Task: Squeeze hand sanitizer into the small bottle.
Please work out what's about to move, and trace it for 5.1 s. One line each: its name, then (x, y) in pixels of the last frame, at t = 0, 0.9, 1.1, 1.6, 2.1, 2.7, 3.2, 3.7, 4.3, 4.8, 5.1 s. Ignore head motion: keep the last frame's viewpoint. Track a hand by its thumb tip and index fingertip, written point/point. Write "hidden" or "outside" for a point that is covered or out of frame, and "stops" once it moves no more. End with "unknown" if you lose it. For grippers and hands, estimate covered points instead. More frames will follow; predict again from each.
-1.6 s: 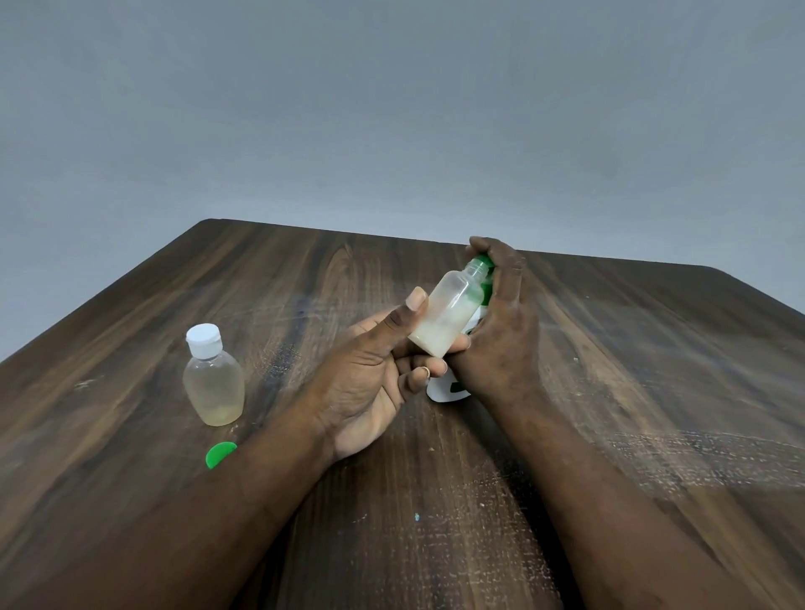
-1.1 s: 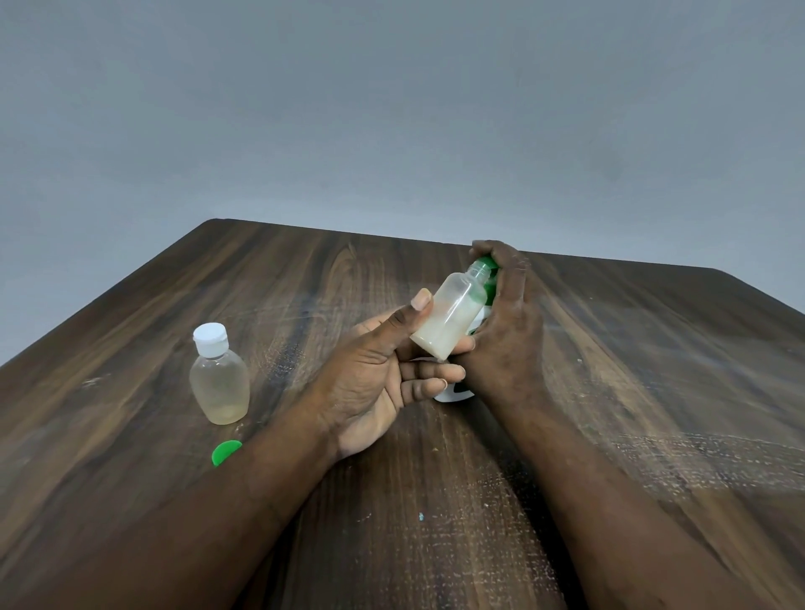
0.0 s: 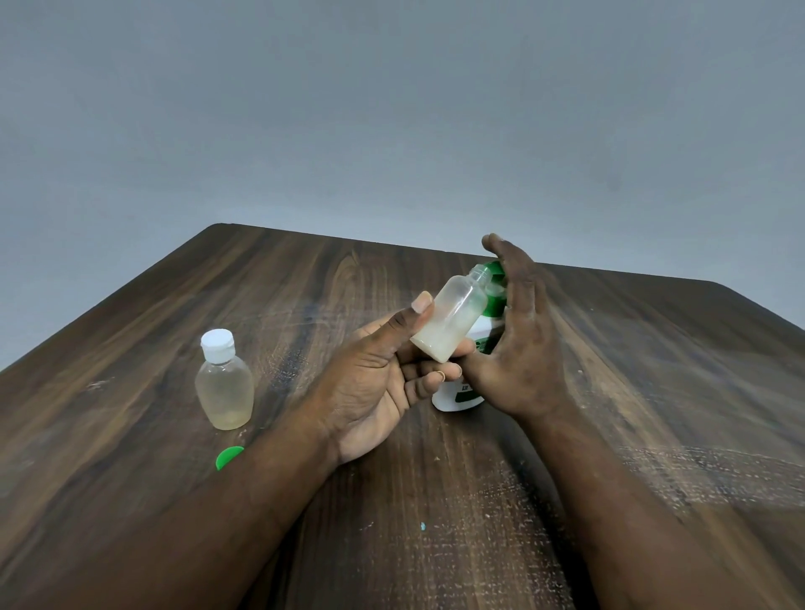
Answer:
small clear uncapped bottle: (452, 314) (444, 307) stops
left hand: (425, 301)/(449, 322) (420, 296)/(437, 309) (418, 299)/(427, 302) (419, 297)/(423, 298) (414, 292)/(423, 302) (421, 300)/(430, 312) (422, 295)/(427, 306) (417, 297)/(420, 305) (419, 298)/(423, 309) stops
right hand: (447, 335)/(493, 243) (460, 329)/(484, 258) (456, 324)/(485, 259) (444, 324)/(483, 257) (437, 327)/(486, 263) (435, 328)/(489, 266) (432, 322)/(488, 260) stops

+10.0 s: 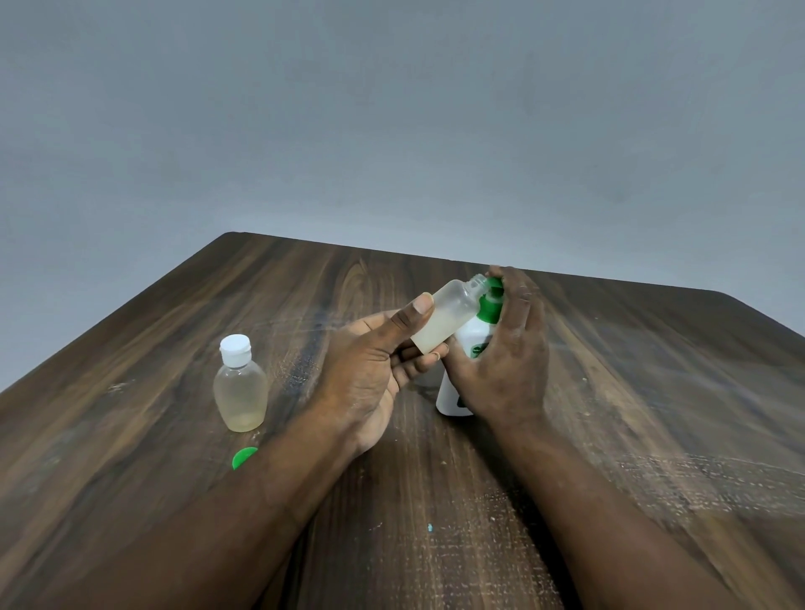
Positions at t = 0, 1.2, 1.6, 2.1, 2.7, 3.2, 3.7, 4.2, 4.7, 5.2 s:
left hand: (424, 300)/(434, 317) (427, 300)/(437, 319) (428, 304)/(437, 322) (429, 306)/(437, 322) (430, 312)/(440, 316) (441, 323)/(450, 320) (442, 322)/(449, 321) (442, 327)/(450, 328) (442, 327)/(450, 321) (442, 327)/(447, 321)
right hand: (444, 327)/(498, 270) (446, 330)/(498, 269) (445, 330)/(496, 271) (445, 336)/(500, 276) (460, 332)/(493, 261) (525, 250)/(491, 269) (496, 254)/(478, 290) (498, 260)/(480, 297) (500, 258)/(490, 298) (506, 255)/(484, 296)

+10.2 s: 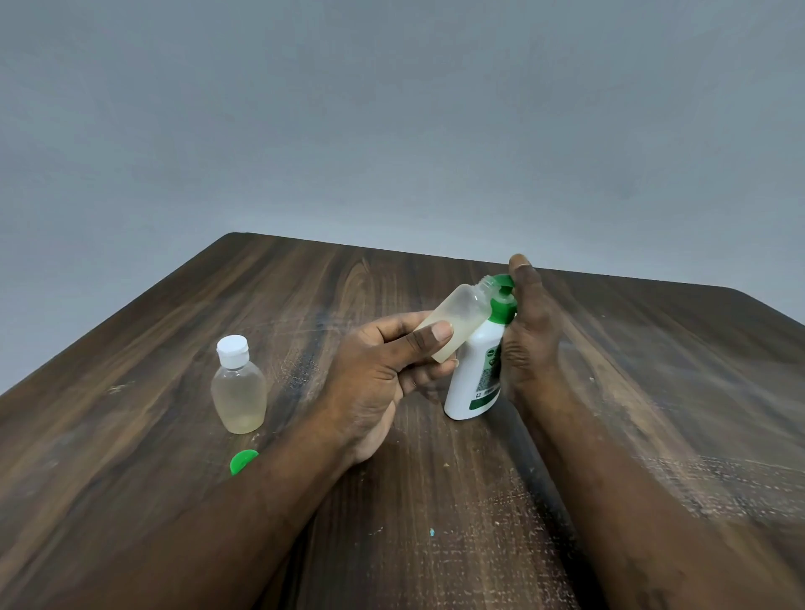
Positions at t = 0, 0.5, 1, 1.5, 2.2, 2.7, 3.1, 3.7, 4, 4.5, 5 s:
right hand: (511, 258)/(486, 298) (508, 263)/(489, 300) (509, 265)/(485, 300) (510, 263)/(484, 299) (511, 257)/(483, 296) (514, 256)/(484, 297) (511, 263)/(486, 300) (518, 261)/(500, 252) (519, 255)/(491, 262) (512, 320)/(490, 256) (471, 337)/(491, 259)

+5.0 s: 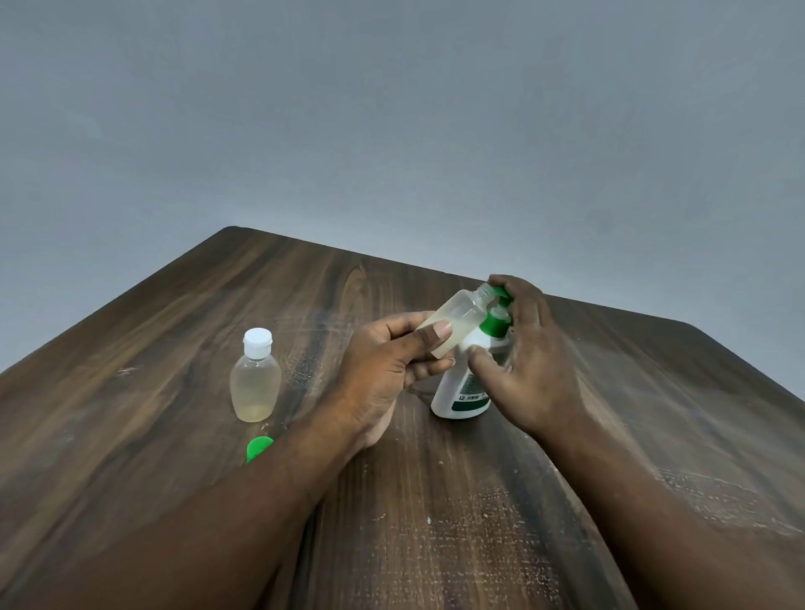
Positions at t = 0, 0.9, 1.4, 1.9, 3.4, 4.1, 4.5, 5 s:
left hand: (445, 327)/(449, 322) (432, 319)/(440, 322) (434, 318)/(441, 321) (433, 318)/(442, 320) (426, 318)/(433, 323) (427, 317)/(435, 327) (430, 319)/(441, 327) (430, 319)/(444, 332)
right hand: (474, 348)/(496, 280) (451, 352)/(494, 287) (450, 349)/(494, 286) (451, 344)/(498, 284) (444, 330)/(491, 292) stops

